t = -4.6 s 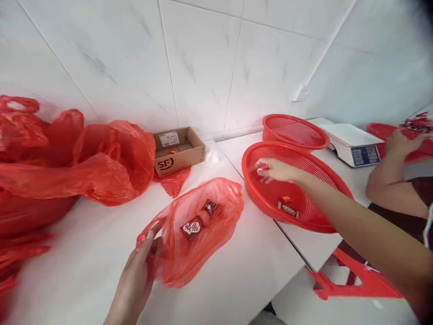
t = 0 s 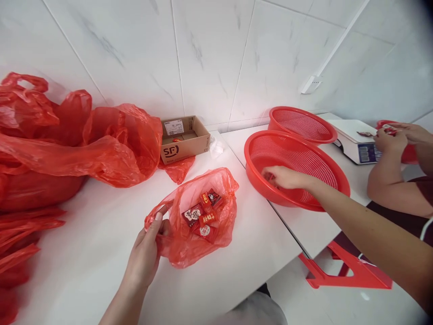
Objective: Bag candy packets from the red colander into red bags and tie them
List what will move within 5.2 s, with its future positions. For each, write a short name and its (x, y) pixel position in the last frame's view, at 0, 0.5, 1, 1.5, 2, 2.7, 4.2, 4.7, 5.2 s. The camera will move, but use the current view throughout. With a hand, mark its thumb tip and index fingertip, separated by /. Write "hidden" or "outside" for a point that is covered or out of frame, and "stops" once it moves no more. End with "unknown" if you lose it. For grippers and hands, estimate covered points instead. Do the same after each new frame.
red plastic bag: (198, 218) (198, 218) (197, 219) (198, 218) (196, 218) (198, 219) (195, 228) (187, 213) (193, 201)
dark red COCO candy packet: (269, 177) (241, 185) (203, 205) (203, 205) (203, 205) (203, 205) (203, 205) hidden hidden
small dark red candy packet: hidden hidden hidden hidden (260, 169) (194, 230) (194, 230) hidden hidden
left hand: (164, 211)/(171, 208) (164, 211)/(172, 206) (164, 212)/(172, 206) (167, 212)/(173, 210) (167, 212)/(167, 205) (167, 212)/(173, 208) (146, 236)/(149, 235) (59, 157)/(59, 136) (64, 139)/(53, 101)
right hand: (267, 178)/(266, 178) (239, 168)/(238, 162) (262, 165)/(259, 158) unknown

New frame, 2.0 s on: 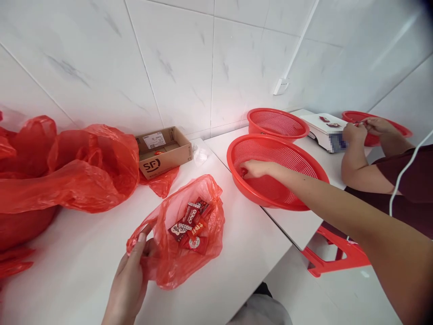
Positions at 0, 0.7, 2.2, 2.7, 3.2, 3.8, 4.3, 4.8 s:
red plastic bag: (183, 232) (184, 232) (179, 244) (153, 234) (155, 221) (149, 236) (135, 245) (158, 245)
small dark red candy packet: (244, 172) (178, 246) (178, 246) hidden hidden hidden hidden hidden
left hand: (148, 231)/(151, 223) (147, 232)/(157, 225) (122, 264)/(129, 260) outside outside (84, 194)/(90, 142) (55, 186)/(83, 162) (162, 172)/(173, 199)
right hand: (242, 179)/(244, 175) (237, 181)/(229, 169) (222, 230)/(227, 231) (242, 157)/(239, 163) (252, 130)/(246, 129) (207, 189)/(197, 164) (163, 149)/(168, 138) (167, 180)/(156, 162)

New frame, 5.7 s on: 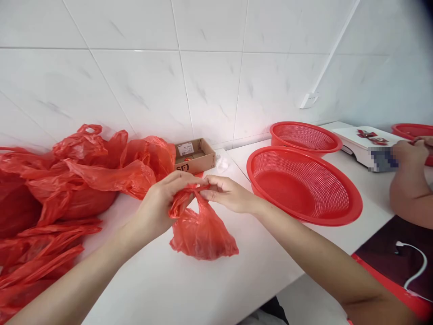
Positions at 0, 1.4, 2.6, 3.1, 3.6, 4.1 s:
red plastic bag: (202, 230) (199, 208) (203, 211) (202, 212) (202, 212) (204, 215)
left hand: (190, 198)/(204, 186) (179, 203)/(184, 193) (186, 199)/(189, 195) (182, 213)/(190, 200) (182, 211)/(190, 200) (177, 219)/(182, 224)
right hand: (199, 191)/(199, 195) (214, 188)/(215, 188) (218, 192)/(218, 190) (209, 192)/(217, 193) (211, 191)/(217, 194) (221, 184)/(227, 188)

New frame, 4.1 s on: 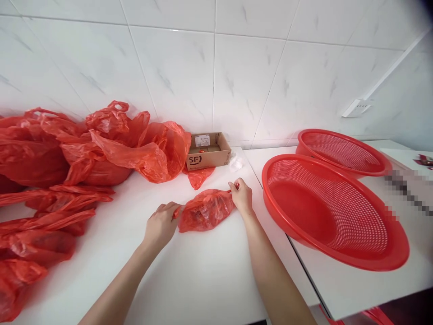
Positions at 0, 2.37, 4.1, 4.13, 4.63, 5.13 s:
red plastic bag: (135, 158) (135, 158) (50, 215) (43, 218) (134, 287) (165, 188)

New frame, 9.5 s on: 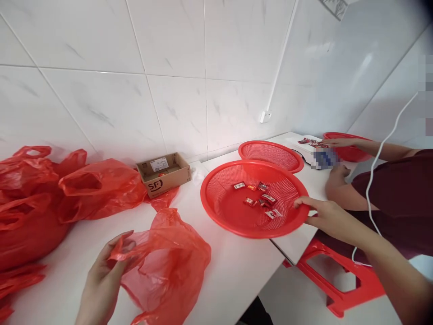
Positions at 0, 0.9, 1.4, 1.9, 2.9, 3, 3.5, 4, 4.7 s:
red plastic bag: (166, 269) (203, 278) (192, 256) (195, 257) (200, 257) (207, 258) (211, 268) (205, 269) (201, 260)
red plastic colander: (254, 198) (236, 178) (236, 178) (244, 174) (250, 188) stops
left hand: (137, 244)/(131, 233) (173, 248)/(176, 254) (169, 242)/(171, 247) unknown
right hand: (301, 215)/(294, 206) (233, 210)/(226, 206) unknown

